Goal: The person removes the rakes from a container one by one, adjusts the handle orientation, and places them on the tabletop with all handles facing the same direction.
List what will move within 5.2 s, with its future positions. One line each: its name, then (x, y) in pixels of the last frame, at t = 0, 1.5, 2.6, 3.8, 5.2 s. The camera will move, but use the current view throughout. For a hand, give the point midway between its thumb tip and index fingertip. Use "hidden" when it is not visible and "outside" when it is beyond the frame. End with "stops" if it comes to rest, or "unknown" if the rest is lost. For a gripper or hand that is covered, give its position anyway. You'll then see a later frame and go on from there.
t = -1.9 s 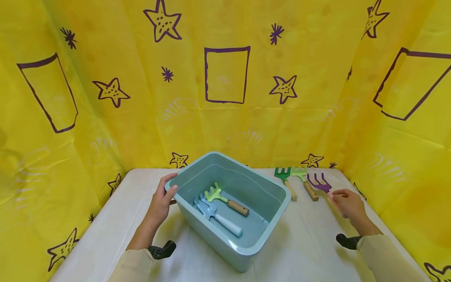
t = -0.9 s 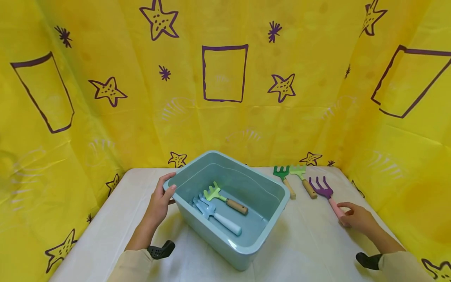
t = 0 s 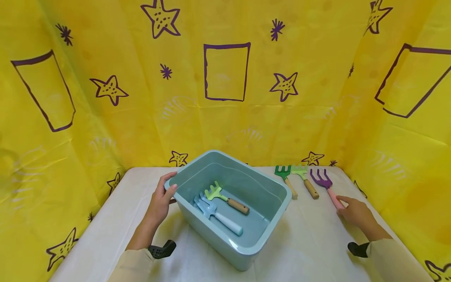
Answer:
right hand: (338, 206) (316, 168) (240, 142) (202, 197) (212, 220)

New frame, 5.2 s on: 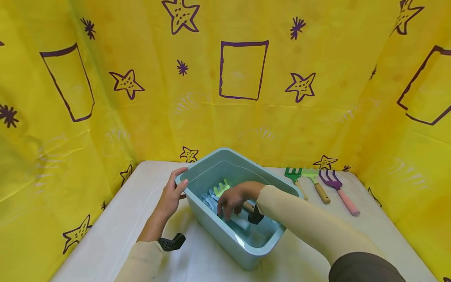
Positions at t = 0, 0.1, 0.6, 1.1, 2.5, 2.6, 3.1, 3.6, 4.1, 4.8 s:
pale blue rake with mint handle: (227, 213) (227, 213) (230, 206) (229, 203) (274, 161) (280, 162) (307, 168) (332, 181) (352, 191) (370, 208)
right hand: (221, 219) (222, 216) (222, 209) (224, 209) (272, 165) (278, 164) (307, 173) (332, 184) (353, 196) (374, 213)

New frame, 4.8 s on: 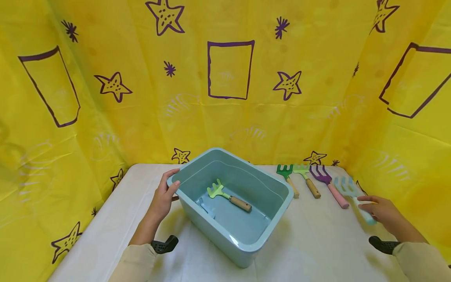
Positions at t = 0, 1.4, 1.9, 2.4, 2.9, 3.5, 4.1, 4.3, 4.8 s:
right hand: (360, 205) (375, 222) (372, 218) (370, 213) (355, 190) (320, 166) (285, 154) (272, 153) (257, 150)

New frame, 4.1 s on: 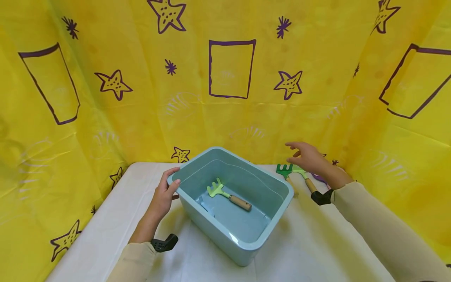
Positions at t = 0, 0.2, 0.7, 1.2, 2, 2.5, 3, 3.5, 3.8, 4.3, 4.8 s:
lime green rake with brown wooden handle: (230, 197) (230, 197) (230, 197) (230, 197) (230, 197) (230, 197) (229, 197) (226, 193) (225, 191) (226, 195) (219, 188)
right hand: (285, 154) (273, 153) (257, 150) (234, 152) (213, 175) (217, 192) (221, 208) (223, 198) (224, 195) (222, 203) (218, 194)

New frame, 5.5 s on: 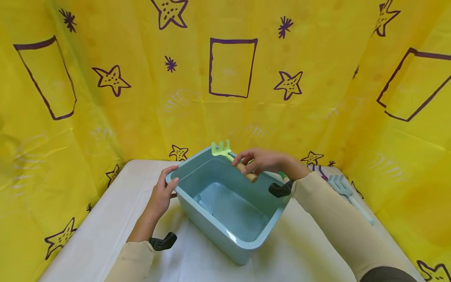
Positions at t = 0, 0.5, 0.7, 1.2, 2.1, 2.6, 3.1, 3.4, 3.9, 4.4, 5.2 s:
lime green rake with brown wooden handle: (235, 161) (265, 153) (278, 157) (297, 179) (307, 214) (305, 218) (303, 216) (303, 216) (302, 209) stops
right hand: (235, 171) (264, 163) (276, 168) (295, 188) (304, 225) (300, 230) (297, 227) (298, 226) (300, 203) (291, 170) (242, 152)

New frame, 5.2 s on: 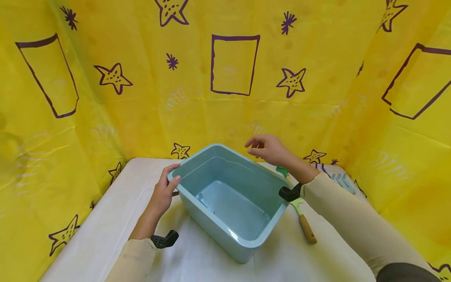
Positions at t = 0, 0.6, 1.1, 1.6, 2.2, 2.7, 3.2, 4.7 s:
sky blue rake with light blue handle: (210, 208) (210, 208) (210, 208) (210, 208) (210, 208) (211, 209) (215, 207) (219, 200)
right hand: (244, 151) (213, 162) (206, 178) (204, 202) (205, 220) (208, 224) (211, 217) (214, 204)

